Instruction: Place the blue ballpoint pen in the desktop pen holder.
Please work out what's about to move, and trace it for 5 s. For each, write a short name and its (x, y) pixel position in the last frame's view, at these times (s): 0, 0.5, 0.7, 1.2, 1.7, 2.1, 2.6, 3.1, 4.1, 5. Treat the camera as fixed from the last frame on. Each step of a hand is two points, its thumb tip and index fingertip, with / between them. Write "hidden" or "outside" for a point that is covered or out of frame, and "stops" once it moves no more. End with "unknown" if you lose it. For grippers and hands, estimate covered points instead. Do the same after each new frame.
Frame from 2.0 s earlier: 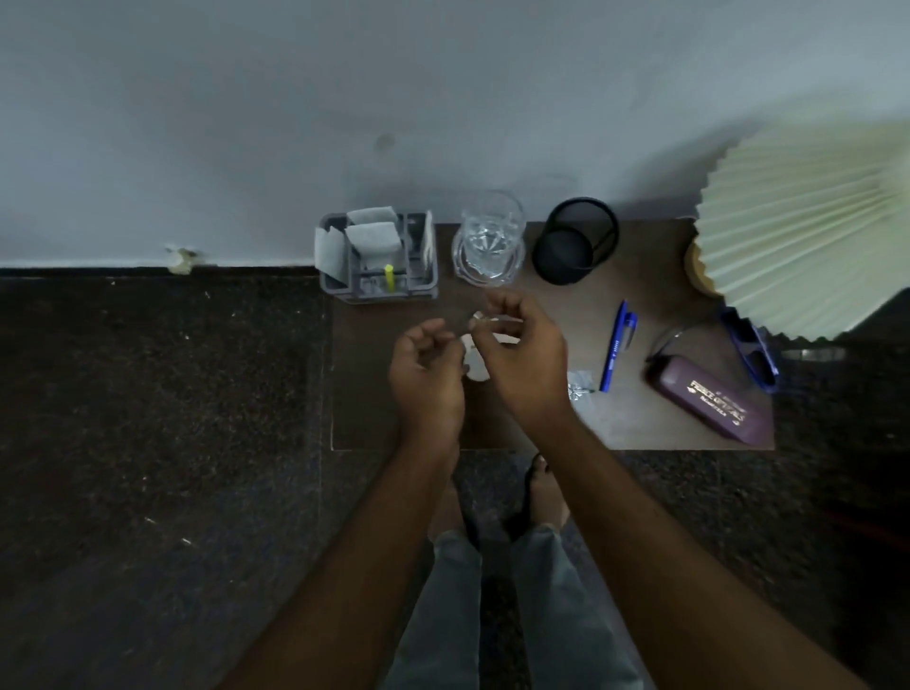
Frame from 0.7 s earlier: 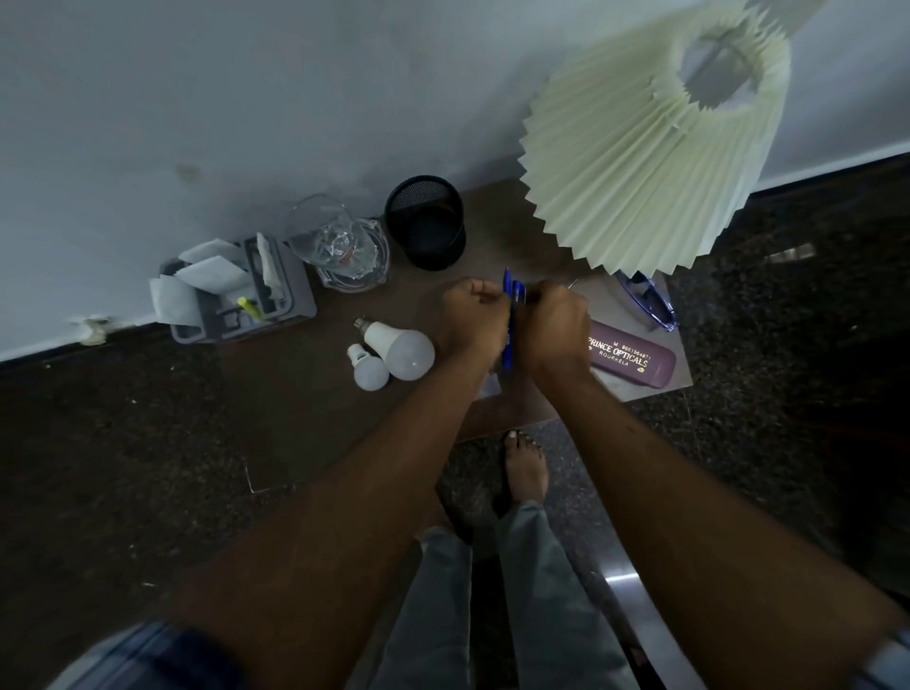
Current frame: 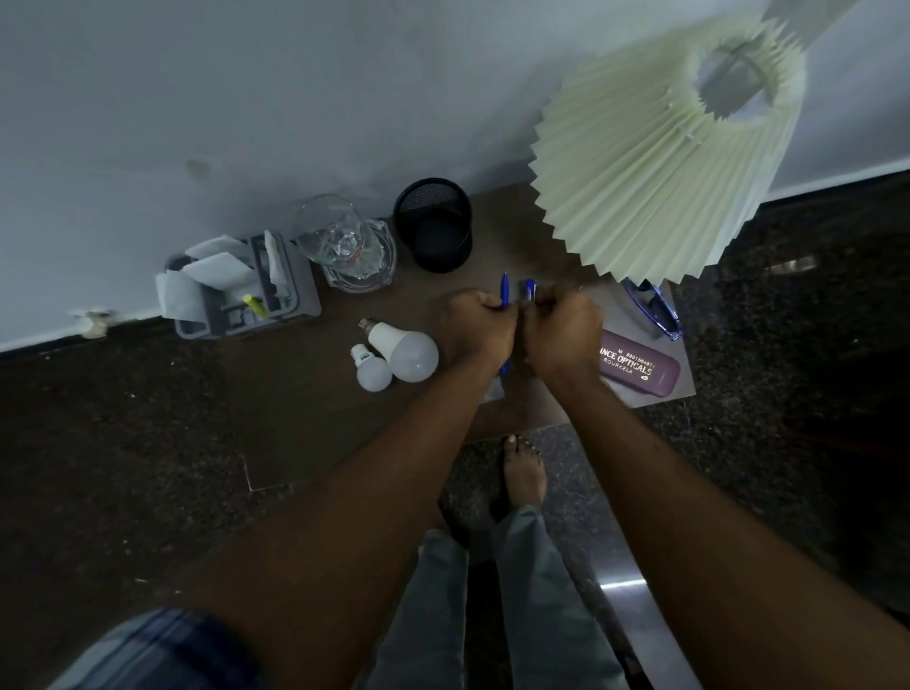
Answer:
blue ballpoint pen: (505, 306) (498, 302) (484, 314) (448, 351) (444, 355) (447, 349) (462, 365) (489, 359) (450, 244) (444, 226)
blue pen cap: (529, 292) (518, 287) (509, 285) (484, 289) (472, 286) (462, 296) (458, 306) (497, 305) (448, 178) (438, 178)
left hand: (511, 309)/(509, 310) (501, 309)/(503, 316) (482, 325)/(483, 328) (441, 366)/(443, 363) (437, 369)/(438, 368) (436, 362)/(440, 358) (464, 375)/(438, 356) (487, 396)/(460, 368) (436, 276)/(422, 245) (419, 208)/(429, 185)
right hand: (537, 305)/(529, 320) (517, 304)/(521, 307) (506, 303)/(515, 291) (479, 300)/(489, 280) (465, 298)/(478, 277) (454, 312)/(464, 291) (469, 314)/(431, 316) (487, 284)/(487, 332) (436, 207)/(420, 172) (434, 196)/(430, 171)

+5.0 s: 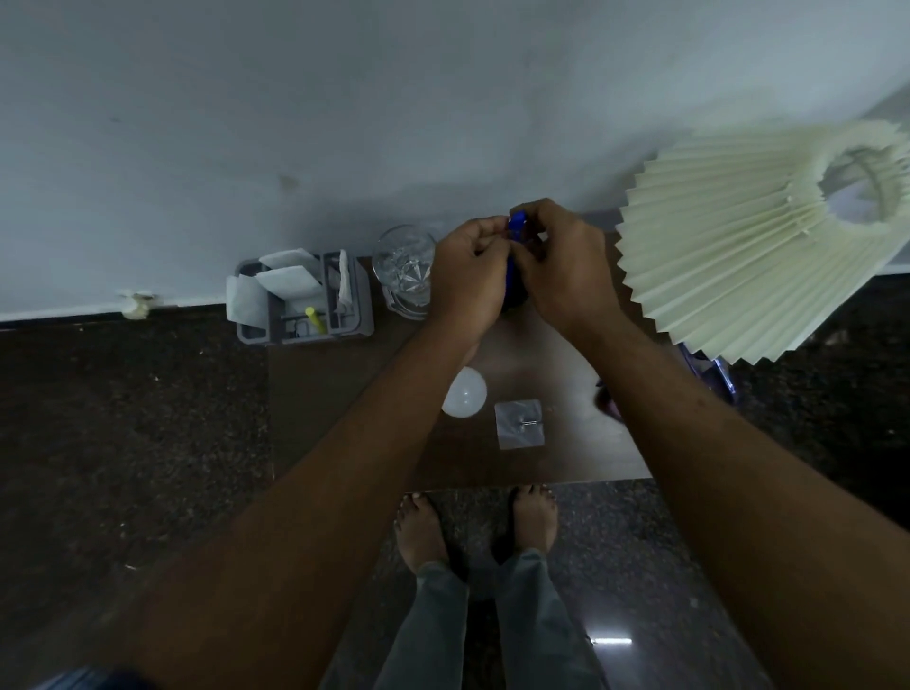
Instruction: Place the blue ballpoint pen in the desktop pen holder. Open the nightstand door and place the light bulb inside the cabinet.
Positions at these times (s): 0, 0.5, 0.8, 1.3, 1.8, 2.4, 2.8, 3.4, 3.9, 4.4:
blue ballpoint pen: (512, 267) (504, 236) (505, 256) stops
blue pen cap: (519, 223) (503, 214) stops
brown wooden nightstand door: hidden hidden hidden hidden (387, 523) (393, 481) (405, 492) (388, 491) (355, 514) (331, 486)
brown wooden nightstand door: hidden hidden hidden hidden (605, 531) (606, 494) (601, 517) (615, 561) (657, 576) (683, 548)
left hand: (498, 251)/(510, 229) (495, 254)/(493, 224) (497, 299)/(502, 276) (499, 438)/(512, 429) (482, 563)/(494, 561) (469, 477)/(469, 481) (469, 524)/(478, 525) (466, 580)/(455, 577) (377, 653)/(388, 671) (326, 679)/(302, 650)
right hand: (516, 242)/(515, 217) (520, 245)/(535, 209) (529, 286)/(526, 268) (521, 431)/(516, 428) (513, 566)/(507, 573) (524, 490)/(526, 481) (527, 520)/(523, 520) (548, 594)/(557, 602) (644, 651)/(640, 677) (677, 661)/(694, 624)

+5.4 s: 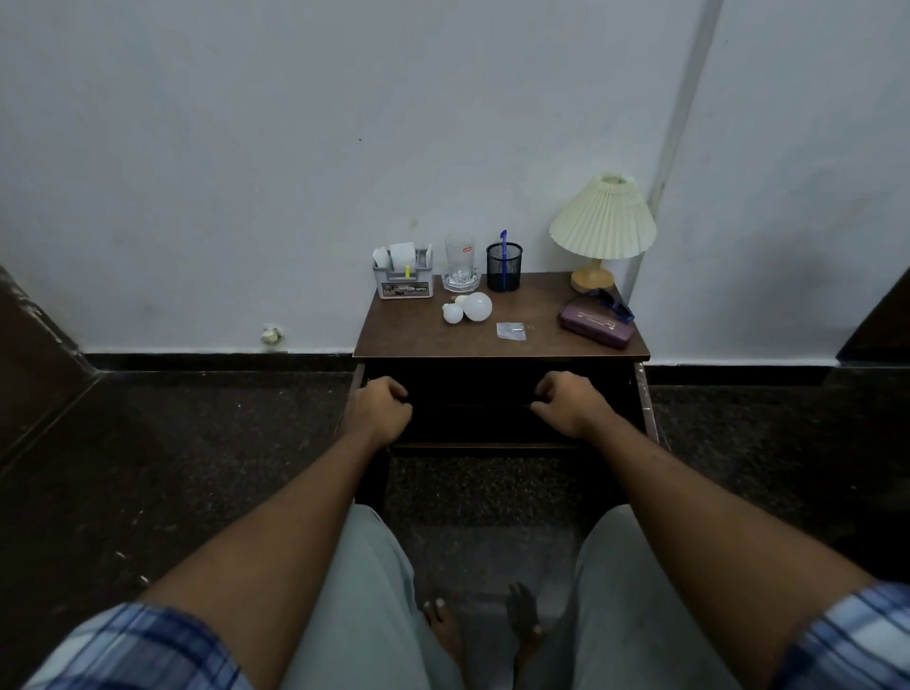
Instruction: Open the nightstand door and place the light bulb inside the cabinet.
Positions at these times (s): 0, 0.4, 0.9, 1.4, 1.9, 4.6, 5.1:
small white light bulb: (452, 313) (452, 313) (452, 313) (448, 315) (434, 334) hidden hidden
left hand: (405, 408)/(408, 400) (430, 379)/(434, 374) (436, 322)/(432, 314) (441, 307)/(449, 306) (423, 328)/(428, 328) (404, 390)/(403, 385) (420, 390)/(426, 385)
right hand: (535, 406)/(540, 396) (478, 368)/(479, 367) (450, 328)/(453, 308) (450, 324)/(449, 309) (435, 336)/(430, 319) unknown

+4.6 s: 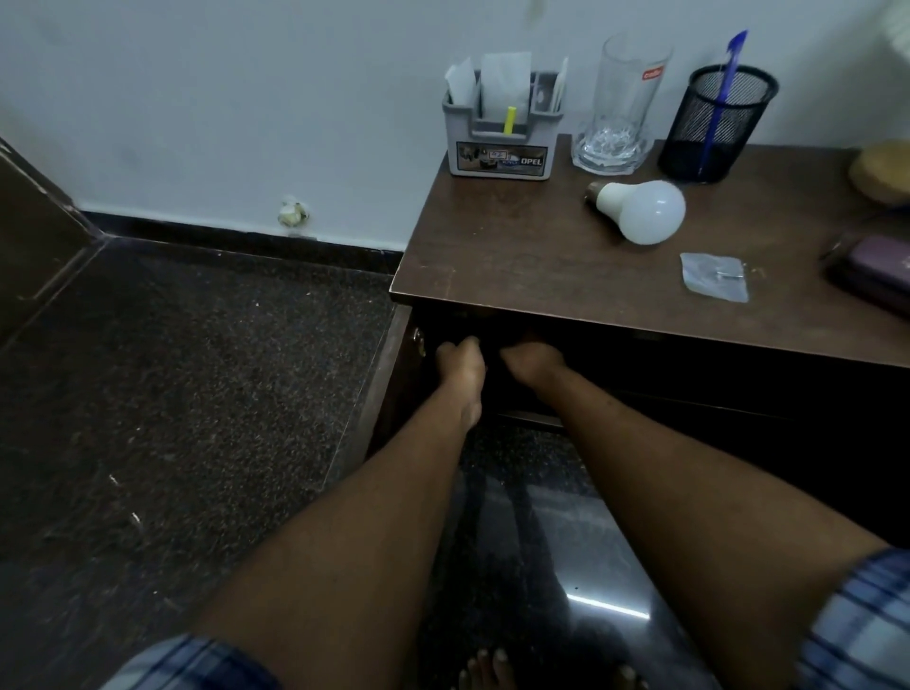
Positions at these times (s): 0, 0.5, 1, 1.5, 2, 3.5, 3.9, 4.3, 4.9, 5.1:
large white light bulb: (641, 209) (641, 209) (641, 209) (641, 209) (641, 209) (643, 216) (666, 257) (661, 383) (627, 408) (606, 392)
left hand: (474, 345)/(473, 334) (505, 359)/(518, 356) (565, 386)/(581, 382) (609, 331)/(633, 324) (608, 263)/(612, 247) (585, 206)/(573, 207) (587, 255)/(570, 248) (568, 368)/(572, 369) (549, 399)/(552, 393) (541, 383)/(539, 377)

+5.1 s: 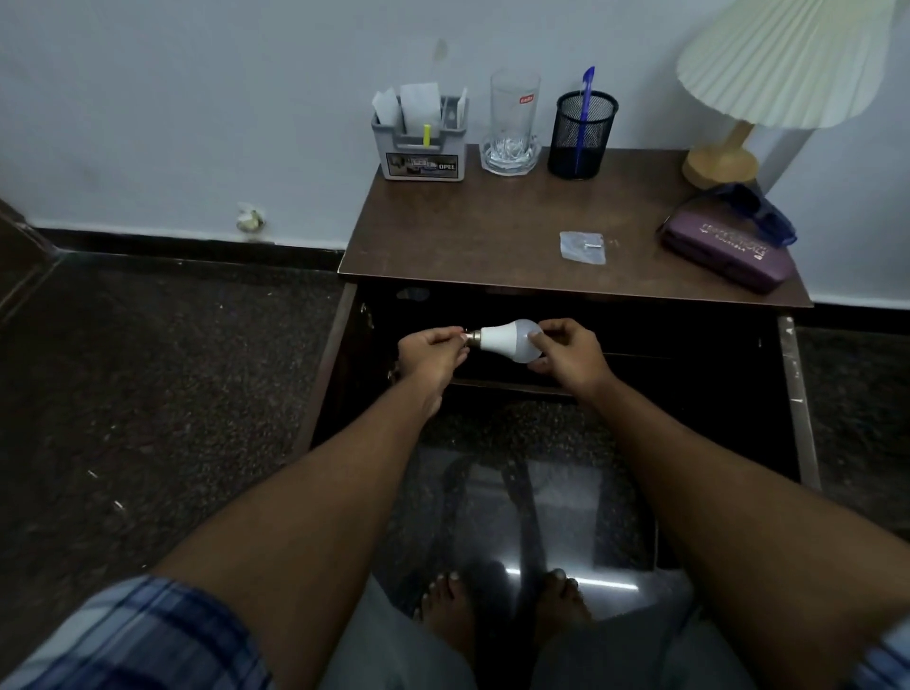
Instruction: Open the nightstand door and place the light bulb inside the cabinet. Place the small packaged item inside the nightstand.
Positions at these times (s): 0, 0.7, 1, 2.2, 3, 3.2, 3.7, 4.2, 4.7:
large white light bulb: (510, 340) (467, 302) stops
small clear plastic packet: (582, 248) (582, 248) (582, 248) (582, 248) (584, 244) (582, 245) (597, 256) (564, 339) (548, 340)
left hand: (464, 339)/(463, 335) (439, 326)/(435, 323) (436, 325)/(429, 324) (538, 290)/(549, 314) (576, 245)/(561, 238) (564, 249)/(562, 232) (568, 259)/(570, 255) (538, 344)/(543, 342) (527, 344)/(530, 345)
right hand: (532, 337)/(540, 334) (478, 303)/(485, 305) (475, 297)/(476, 299) (566, 296)/(569, 308) (592, 253)/(606, 241) (591, 255)/(602, 250) (617, 257)/(616, 256) (586, 344)/(590, 340) (563, 338)/(568, 337)

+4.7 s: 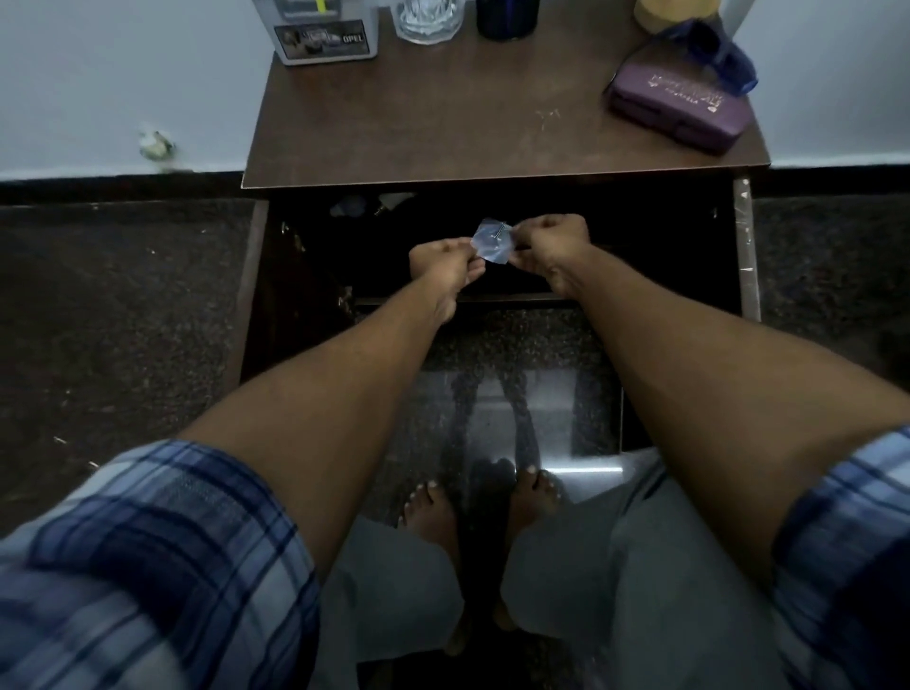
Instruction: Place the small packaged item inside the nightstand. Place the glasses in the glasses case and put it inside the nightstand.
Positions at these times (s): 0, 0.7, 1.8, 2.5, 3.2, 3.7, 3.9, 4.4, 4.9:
blue-framed glasses: (718, 54) (718, 54) (718, 54) (718, 54) (700, 61) (688, 18) (599, 53) (489, 139) (495, 154)
left hand: (472, 248)/(475, 248) (448, 233)/(435, 229) (556, 194)/(563, 190) (621, 143)/(636, 131) (604, 157)/(614, 143) (558, 141)/(574, 125) (481, 123)/(482, 107) (421, 119)/(423, 105) (474, 128)/(474, 122)
right hand: (509, 236)/(514, 235) (495, 211)/(509, 214) (574, 203)/(563, 211) (701, 109)/(697, 112) (739, 83)/(744, 72) (733, 17)/(743, 9) (651, 41)/(660, 33) (537, 135)/(537, 124) (537, 142)/(536, 135)

